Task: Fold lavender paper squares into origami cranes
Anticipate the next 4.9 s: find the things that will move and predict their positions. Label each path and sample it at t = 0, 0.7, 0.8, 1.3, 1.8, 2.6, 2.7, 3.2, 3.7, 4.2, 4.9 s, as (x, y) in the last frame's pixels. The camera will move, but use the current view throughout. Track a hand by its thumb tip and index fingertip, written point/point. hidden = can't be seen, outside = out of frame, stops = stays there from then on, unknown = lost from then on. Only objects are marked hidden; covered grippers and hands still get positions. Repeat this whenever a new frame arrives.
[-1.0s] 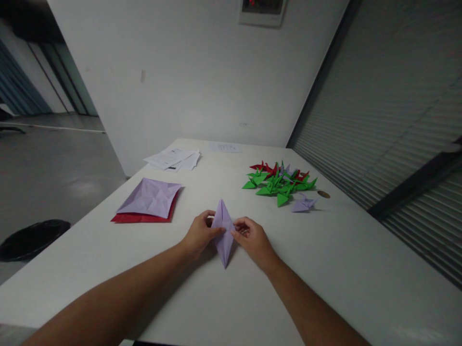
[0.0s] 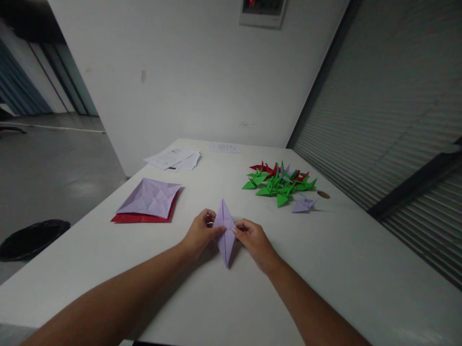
left hand: (227, 228)/(216, 220) (227, 226)/(219, 224) (227, 227)/(220, 223) (228, 227)/(225, 219) (230, 233)/(226, 220) (231, 235)/(225, 223) (232, 236)/(224, 224) (228, 231)/(220, 223) (229, 235)/(222, 224) (226, 230)/(219, 222) (229, 234)/(222, 226)

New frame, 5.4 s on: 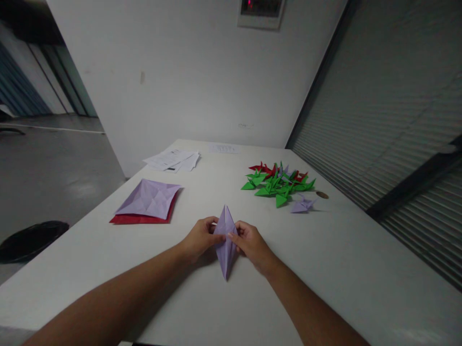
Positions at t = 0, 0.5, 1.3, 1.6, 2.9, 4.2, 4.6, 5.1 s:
partly folded lavender origami paper: (226, 241) (228, 239) (229, 236) (229, 235) (233, 230) (228, 240) (227, 238) (224, 236)
left hand: (230, 238)/(225, 228) (232, 246)/(230, 228) (233, 254)/(227, 224) (233, 254)/(228, 225) (230, 262)/(229, 221) (233, 243)/(225, 220) (232, 241)/(224, 219) (230, 237)/(222, 219)
right hand: (226, 232)/(232, 236) (228, 231)/(234, 236) (230, 229)/(237, 235) (231, 228)/(238, 234) (237, 221)/(240, 229) (230, 229)/(235, 237) (228, 233)/(233, 240) (224, 238)/(225, 238)

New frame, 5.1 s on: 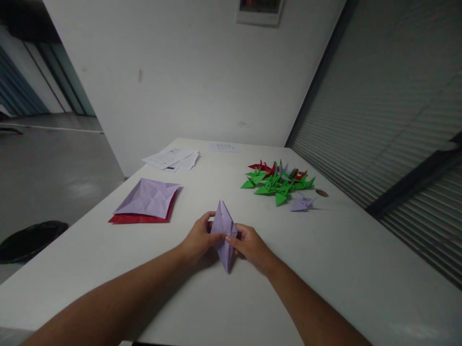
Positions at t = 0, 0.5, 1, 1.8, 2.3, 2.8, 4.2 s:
partly folded lavender origami paper: (224, 235) (221, 229) (218, 226) (221, 231) (228, 252) stops
left hand: (231, 236)/(223, 218) (226, 230)/(217, 214) (220, 225)/(211, 211) (214, 221)/(205, 208) (222, 247)/(226, 250) (221, 265)/(227, 264) (220, 259)/(222, 265)
right hand: (224, 237)/(225, 237) (223, 240)/(223, 239) (223, 244)/(229, 240) (236, 240)/(238, 238) (244, 246)/(241, 245) (244, 238)/(244, 234) (231, 249)/(234, 249)

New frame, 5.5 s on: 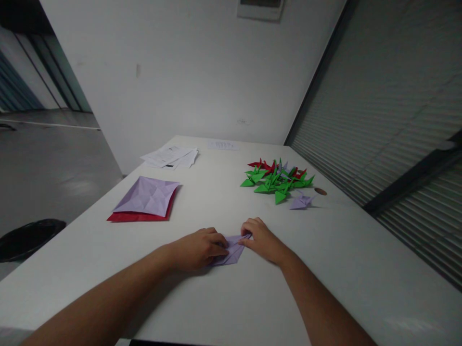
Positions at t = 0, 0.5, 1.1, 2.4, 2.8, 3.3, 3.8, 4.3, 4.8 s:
left hand: (217, 257)/(231, 257) (218, 260)/(231, 258) (217, 264)/(229, 267) (210, 265)/(219, 272) (223, 259)/(239, 256) (220, 265)/(233, 268) (215, 256)/(233, 256) (222, 256)/(234, 249) (207, 236)/(229, 231)
right hand: (239, 242)/(243, 238) (243, 236)/(247, 236) (248, 234)/(254, 231) (250, 234)/(255, 230) (250, 234)/(255, 230) (244, 249)/(239, 243) (242, 259)/(235, 247) (239, 247)/(233, 249) (236, 241)/(235, 245)

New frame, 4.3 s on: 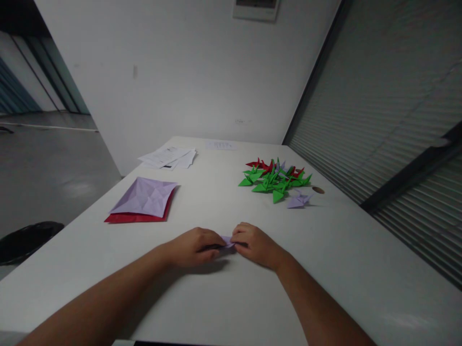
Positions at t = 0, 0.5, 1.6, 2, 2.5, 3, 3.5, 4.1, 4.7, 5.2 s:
left hand: (218, 254)/(231, 248) (202, 234)/(225, 229) (224, 242)/(223, 226) (225, 238)/(222, 231) (222, 240)/(219, 223) (223, 249)/(231, 250) (219, 256)/(230, 256) (218, 260)/(230, 260) (215, 261)/(232, 263) (214, 269)/(226, 279)
right hand: (236, 245)/(230, 248) (232, 239)/(232, 243) (227, 235)/(228, 238) (226, 239)/(226, 239) (226, 238)/(227, 242) (230, 241)/(237, 245) (243, 245)/(233, 240) (235, 242)/(233, 248) (233, 242)/(236, 244) (234, 242)/(235, 241)

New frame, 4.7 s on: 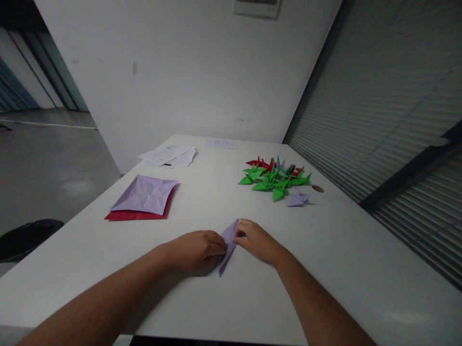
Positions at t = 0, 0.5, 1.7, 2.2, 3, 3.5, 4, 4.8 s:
partly folded lavender origami paper: (228, 244) (228, 245) (226, 235) (228, 246) (228, 246) stops
left hand: (215, 257)/(232, 260) (214, 265)/(226, 275) (204, 243)/(206, 248) (215, 253)/(225, 245) (213, 252)/(223, 245) (213, 252)/(223, 245) (212, 252)/(223, 245) (219, 250)/(228, 241)
right hand: (233, 240)/(236, 242) (233, 239)/(235, 239) (234, 243)/(234, 246) (229, 252)/(225, 246) (232, 241)/(229, 238) (229, 247)/(226, 249) (231, 252)/(226, 252) (233, 254)/(227, 256)

